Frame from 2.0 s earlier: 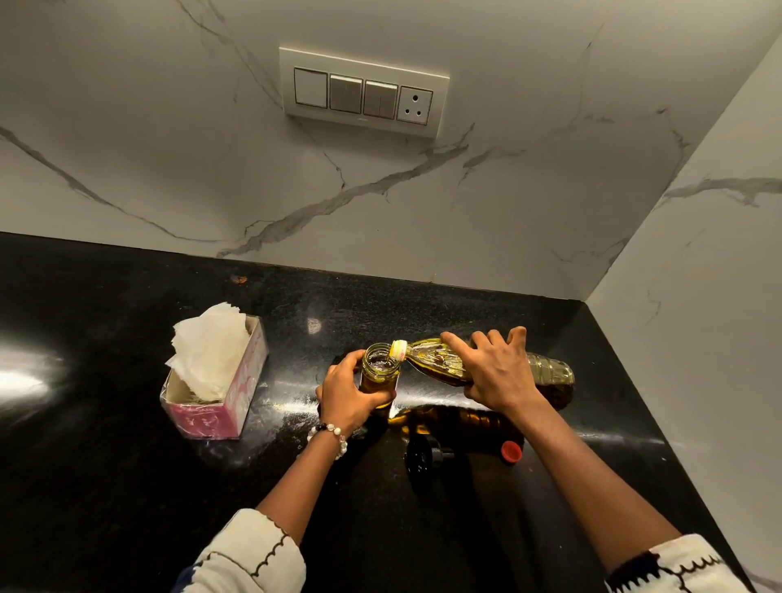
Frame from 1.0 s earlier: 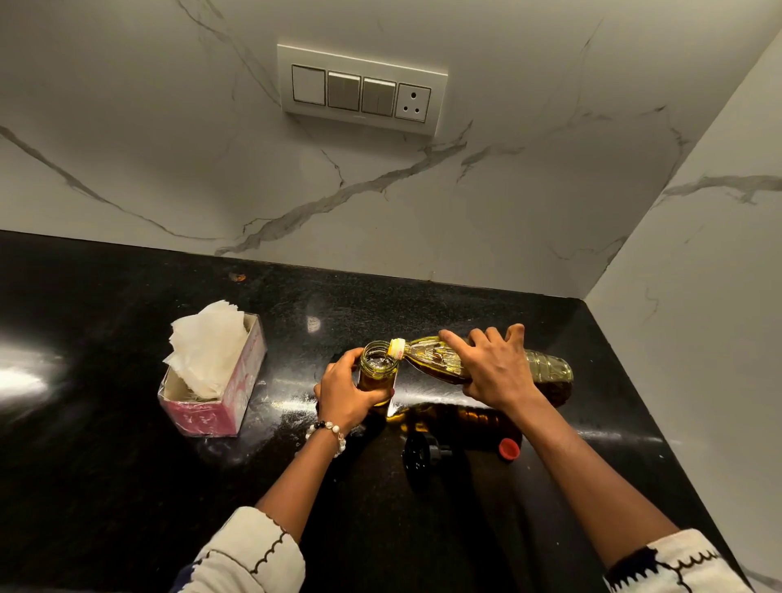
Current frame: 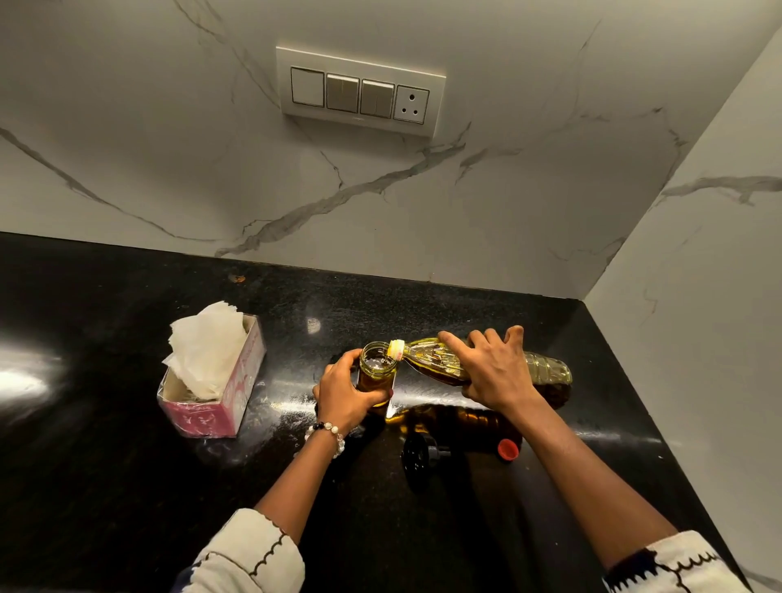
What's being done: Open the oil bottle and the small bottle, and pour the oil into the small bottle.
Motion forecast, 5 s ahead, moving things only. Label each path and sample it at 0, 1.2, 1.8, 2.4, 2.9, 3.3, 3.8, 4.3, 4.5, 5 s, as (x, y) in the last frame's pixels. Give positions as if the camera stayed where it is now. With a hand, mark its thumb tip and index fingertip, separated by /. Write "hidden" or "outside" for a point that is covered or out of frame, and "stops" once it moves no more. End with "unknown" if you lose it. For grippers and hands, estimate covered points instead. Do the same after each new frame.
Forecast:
large plastic oil bottle: (484, 366) (486, 365) (486, 365) (484, 367) (480, 378) (470, 367) (491, 347) (500, 357) stops
right hand: (462, 378)/(443, 322) (466, 379)/(444, 322) (467, 376)/(444, 323) (463, 379)/(444, 323) (454, 389)/(446, 331) (449, 378)/(453, 316) (466, 349)/(512, 305) (476, 360)/(529, 315) (474, 379)/(515, 355) (419, 494)/(414, 419)

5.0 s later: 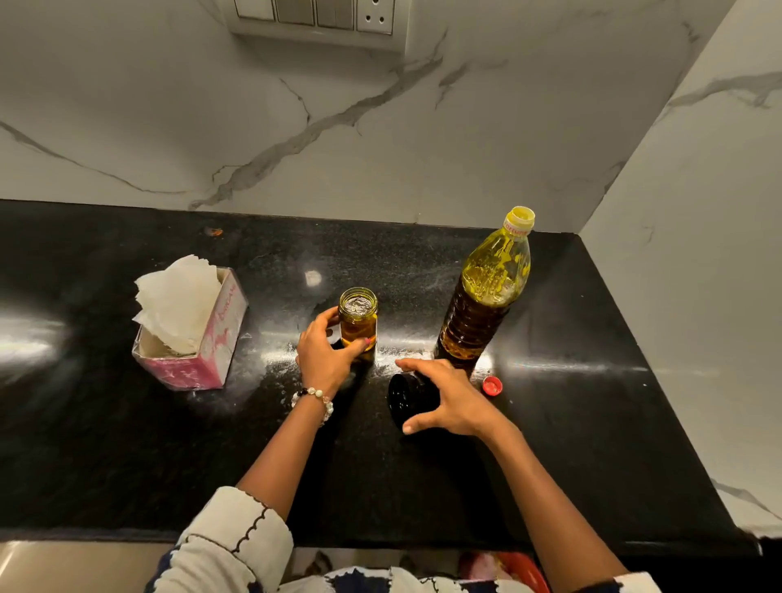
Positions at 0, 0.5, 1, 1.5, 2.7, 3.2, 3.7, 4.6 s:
black nozzle cap: (409, 391) (408, 336) (375, 298) (358, 297) stops
left hand: (368, 340)/(338, 310) (363, 338)/(337, 305) (372, 330)/(348, 292) (374, 328)/(351, 296) (372, 328)/(349, 292) (374, 329)/(349, 293) (374, 328)/(349, 293) (369, 322)/(350, 290)
right hand: (401, 430)/(396, 362) (384, 353)/(400, 327) (368, 322)/(372, 288) (351, 321)/(354, 291) (340, 320)/(356, 258) (342, 323)/(351, 252) (344, 326)/(351, 249) (342, 316)/(366, 255)

